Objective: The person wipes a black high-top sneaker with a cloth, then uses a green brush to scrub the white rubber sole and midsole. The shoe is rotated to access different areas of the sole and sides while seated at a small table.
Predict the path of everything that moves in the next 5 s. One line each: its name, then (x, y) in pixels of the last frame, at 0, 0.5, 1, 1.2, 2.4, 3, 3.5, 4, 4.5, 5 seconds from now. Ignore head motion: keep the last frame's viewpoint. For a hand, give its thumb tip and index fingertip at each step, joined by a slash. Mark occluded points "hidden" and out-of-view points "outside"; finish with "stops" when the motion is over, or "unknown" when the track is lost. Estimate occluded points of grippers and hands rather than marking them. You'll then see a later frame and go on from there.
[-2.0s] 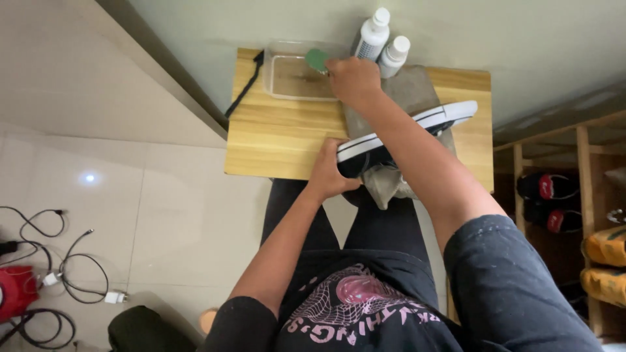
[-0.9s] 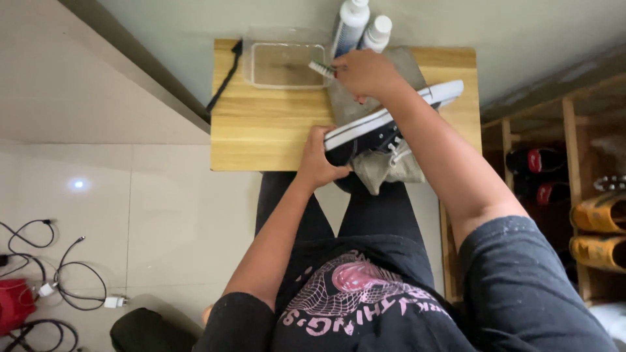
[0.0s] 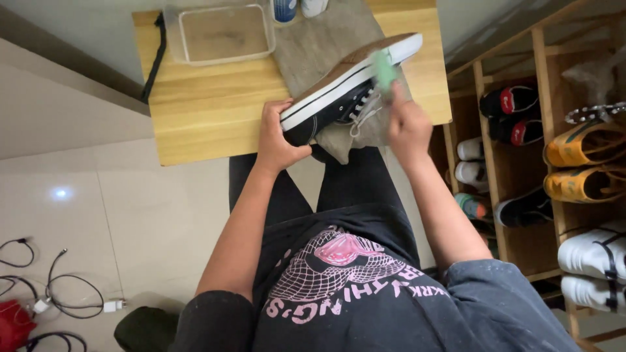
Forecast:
green scrub brush: (385, 72) (356, 88) (388, 70) (417, 49) (426, 44) (418, 50) (363, 73) (392, 60) (371, 82) (410, 55)
right hand: (395, 103)/(391, 91) (370, 117)/(364, 104) (396, 106)/(390, 90) (409, 90)/(410, 72) (424, 77)/(427, 61) (414, 85)/(414, 66) (380, 105)/(371, 88) (404, 94)/(398, 75) (386, 113)/(376, 95) (414, 90)/(412, 70)

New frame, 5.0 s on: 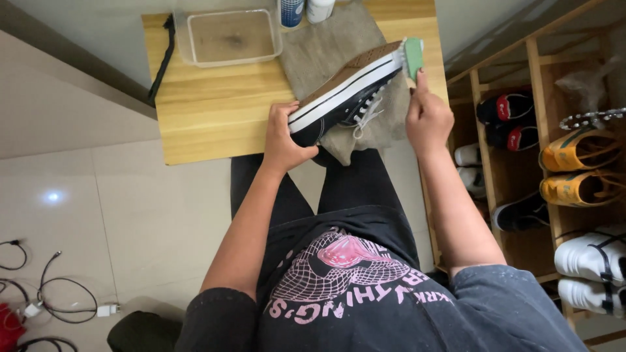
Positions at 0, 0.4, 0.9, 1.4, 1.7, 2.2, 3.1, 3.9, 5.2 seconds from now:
green scrub brush: (414, 60) (379, 76) (361, 94) (392, 65) (370, 68) (389, 74) (375, 91) (373, 95) (392, 70)
right hand: (417, 93)/(416, 74) (386, 110)/(381, 93) (375, 124)/(368, 107) (401, 102)/(395, 83) (380, 97)/(374, 81) (421, 94)/(401, 74) (390, 83)/(398, 87) (391, 90)/(399, 106) (402, 78)/(408, 81)

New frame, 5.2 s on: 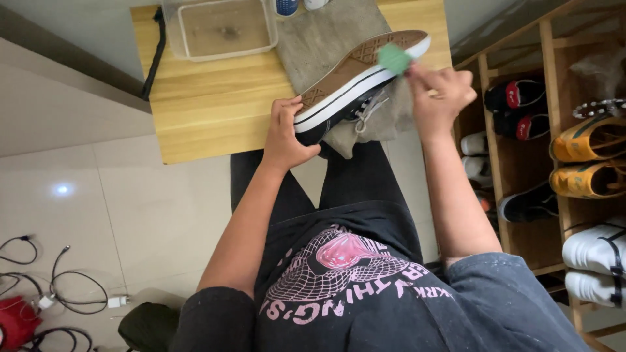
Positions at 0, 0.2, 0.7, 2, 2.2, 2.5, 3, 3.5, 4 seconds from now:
green scrub brush: (395, 60) (358, 85) (403, 56) (370, 81) (394, 67) (410, 63) (363, 85) (399, 62) (354, 91)
right hand: (406, 68)/(413, 71) (380, 94)/(376, 95) (416, 75)/(415, 71) (389, 94)/(382, 89) (404, 85)/(401, 82) (411, 87)/(416, 77) (376, 103)/(374, 94) (402, 85)/(405, 74) (367, 112)/(363, 103)

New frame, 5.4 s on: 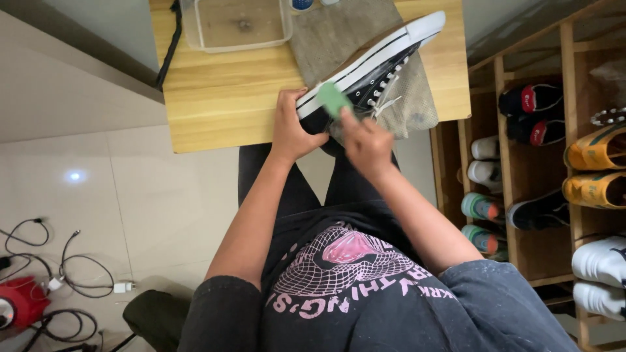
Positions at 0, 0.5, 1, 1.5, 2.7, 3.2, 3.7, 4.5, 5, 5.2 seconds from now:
green scrub brush: (335, 102) (376, 73) (408, 49) (419, 41) (401, 37) (389, 50) (413, 44) (412, 39) (362, 73) (410, 47)
right hand: (348, 126)/(340, 114) (388, 90)/(381, 83) (408, 73)/(405, 75) (418, 72)/(413, 73) (408, 67)/(404, 51) (392, 78)/(390, 87) (416, 73)/(411, 72) (413, 68)/(407, 58) (372, 103)/(366, 89) (411, 78)/(407, 65)

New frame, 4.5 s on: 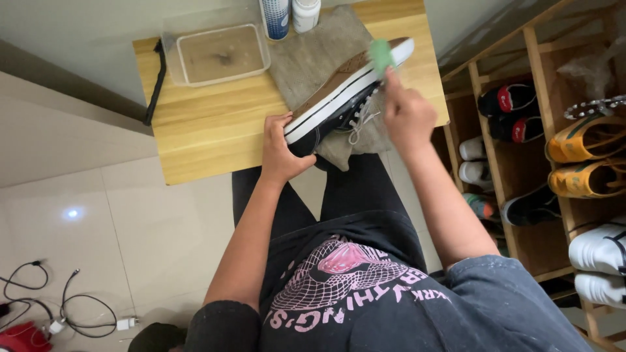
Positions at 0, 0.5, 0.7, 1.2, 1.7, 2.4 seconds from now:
green scrub brush: (382, 59) (340, 93) (382, 66) (374, 63) (357, 81) (356, 77)
right hand: (387, 85)/(381, 76) (353, 120)/(346, 108) (387, 94)/(381, 82) (387, 92)/(377, 79) (370, 108)/(362, 96) (371, 101)/(361, 87)

